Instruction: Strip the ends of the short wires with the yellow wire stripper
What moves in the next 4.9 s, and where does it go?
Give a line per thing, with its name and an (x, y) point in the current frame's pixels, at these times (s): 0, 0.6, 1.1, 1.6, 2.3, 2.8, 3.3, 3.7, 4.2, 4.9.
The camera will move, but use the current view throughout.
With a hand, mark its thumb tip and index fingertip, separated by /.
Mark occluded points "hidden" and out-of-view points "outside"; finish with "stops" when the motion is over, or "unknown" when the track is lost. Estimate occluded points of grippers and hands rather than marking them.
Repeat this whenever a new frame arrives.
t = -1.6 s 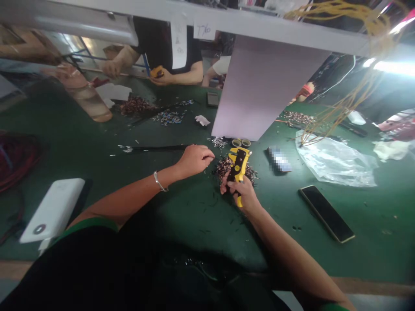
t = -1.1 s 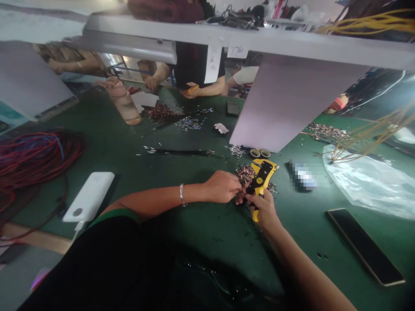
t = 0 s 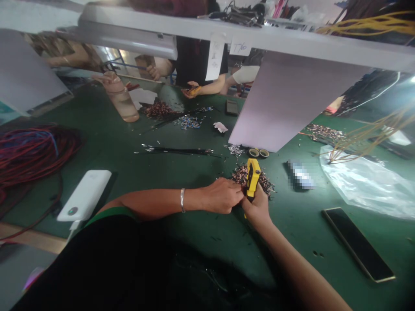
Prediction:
yellow wire stripper: (253, 179) (263, 177) (256, 181) (264, 180) (259, 183) (263, 182) (264, 181) (255, 180) (230, 187) (221, 191)
short black wire: (244, 194) (243, 188) (244, 192) (243, 185) (244, 190) (243, 190) (241, 186) (234, 176) hidden hidden
left hand: (232, 200)/(234, 200) (232, 191)/(233, 194) (236, 197)/(234, 200) (238, 186)/(238, 189) (239, 195)/(238, 197) (236, 192)/(237, 196) (233, 187)/(232, 192) (230, 177)/(231, 181) (216, 156)/(218, 158) (215, 158)/(217, 160)
right hand: (242, 195)/(244, 189) (247, 193)/(248, 190) (243, 196)/(246, 191) (246, 192)/(248, 187) (244, 196)/(245, 192) (247, 195)/(247, 191) (248, 193)/(249, 189) (246, 194)/(248, 188) (233, 197)/(236, 185) (228, 199)/(229, 188)

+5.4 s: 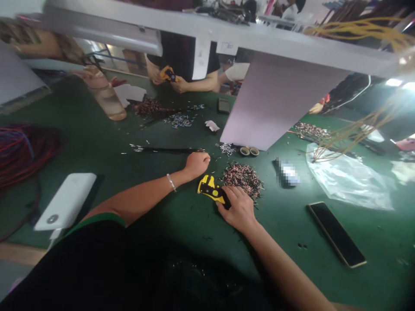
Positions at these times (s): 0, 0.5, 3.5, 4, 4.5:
yellow wire stripper: (213, 191) (213, 192) (216, 192) (215, 191) (222, 186)

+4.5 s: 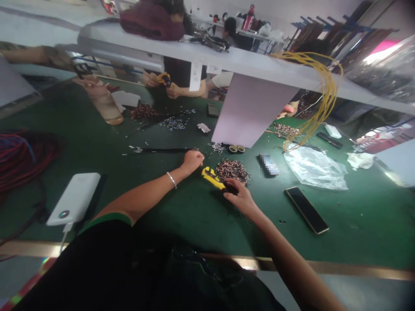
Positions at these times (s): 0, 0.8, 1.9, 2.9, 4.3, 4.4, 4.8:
yellow wire stripper: (215, 180) (229, 172) (226, 178) (235, 173) (220, 180) stops
short black wire: hidden (203, 159) (203, 155) (215, 166) (215, 175) stops
left hand: (202, 159)/(204, 162) (200, 158)/(202, 160) (201, 155)/(202, 157) (209, 165)/(211, 169) (223, 178)/(224, 182) (221, 178)/(224, 182) (219, 178)/(219, 184)
right hand: (225, 193)/(225, 180) (220, 186)/(220, 171) (219, 192)/(216, 180) (226, 187)/(222, 174) (224, 187)/(229, 169) (225, 187)/(229, 170) (226, 188)/(228, 175)

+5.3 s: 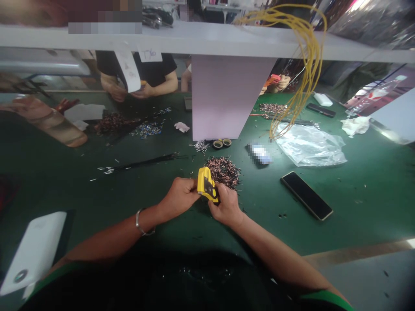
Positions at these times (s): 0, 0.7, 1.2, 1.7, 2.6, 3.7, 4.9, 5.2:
yellow wire stripper: (207, 186) (209, 180) (218, 175) (214, 181) (213, 184) (211, 186) (208, 187) (208, 185)
short black wire: (196, 188) (201, 181) (201, 176) (189, 169) (191, 174) stops
left hand: (201, 189)/(201, 196) (200, 183)/(201, 187) (196, 177)/(198, 180) (186, 165)/(190, 167) (190, 173)/(192, 174) (190, 175)/(193, 177) (189, 171)/(192, 172) (191, 171)/(193, 172)
right hand: (212, 198)/(211, 190) (212, 195)/(215, 194) (214, 190)/(215, 188) (213, 203)/(205, 191) (212, 209)/(202, 196) (207, 210)/(205, 202) (205, 206)/(205, 199) (205, 205)/(206, 197)

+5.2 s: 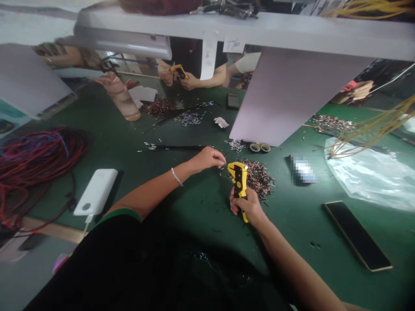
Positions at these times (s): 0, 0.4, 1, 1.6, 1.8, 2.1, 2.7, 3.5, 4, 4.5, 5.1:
yellow wire stripper: (239, 182) (239, 180) (263, 175) (262, 177) (262, 177) (260, 176) (259, 178) (251, 180) (248, 180) (248, 180) (243, 180)
short black wire: (223, 167) (223, 165) (233, 171) (239, 183) (239, 184) (237, 182) (231, 168) (234, 181) stops
left hand: (225, 165)/(226, 166) (224, 164)/(225, 165) (230, 167)/(231, 172) (235, 183)/(234, 188) (236, 182)/(233, 188) (237, 181)/(232, 187) (226, 163)/(227, 169) (228, 172)/(228, 179) (234, 179)/(233, 186) (235, 180)/(239, 186) (233, 180)/(231, 190)
right hand: (232, 200)/(234, 194) (232, 199)/(234, 193) (249, 188)/(247, 182) (246, 192)/(248, 185) (245, 193)/(248, 186) (245, 193)/(248, 185) (245, 196)/(243, 182) (237, 198)/(235, 186) (235, 197)/(237, 189) (238, 196)/(241, 186) (238, 196)/(240, 185)

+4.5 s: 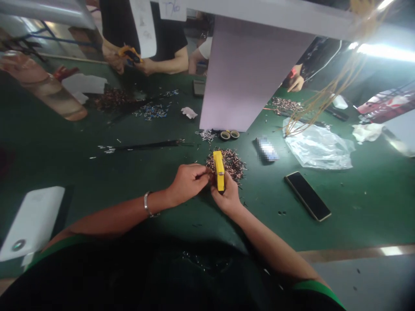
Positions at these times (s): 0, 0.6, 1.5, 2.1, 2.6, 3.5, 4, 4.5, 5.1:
yellow wire stripper: (220, 171) (215, 171) (215, 171) (217, 165) (222, 168) (219, 173) (216, 174) (212, 172) (211, 172)
short black wire: (209, 175) (208, 175) (209, 173) (207, 166) (197, 159) (200, 162) (199, 161) (197, 158) (196, 159)
left hand: (206, 173)/(211, 179) (204, 175)/(204, 185) (207, 173)/(203, 182) (206, 166)/(207, 169) (196, 156)/(199, 156) (200, 162)/(202, 162) (199, 162)/(202, 163) (198, 159)/(198, 157) (198, 158)/(198, 158)
right hand: (213, 189)/(214, 178) (213, 189)/(213, 177) (213, 187)/(215, 186) (214, 183)/(215, 180) (220, 189)/(215, 179) (218, 198)/(209, 186) (215, 197)/(210, 187) (212, 193)/(208, 185) (210, 192)/(208, 183)

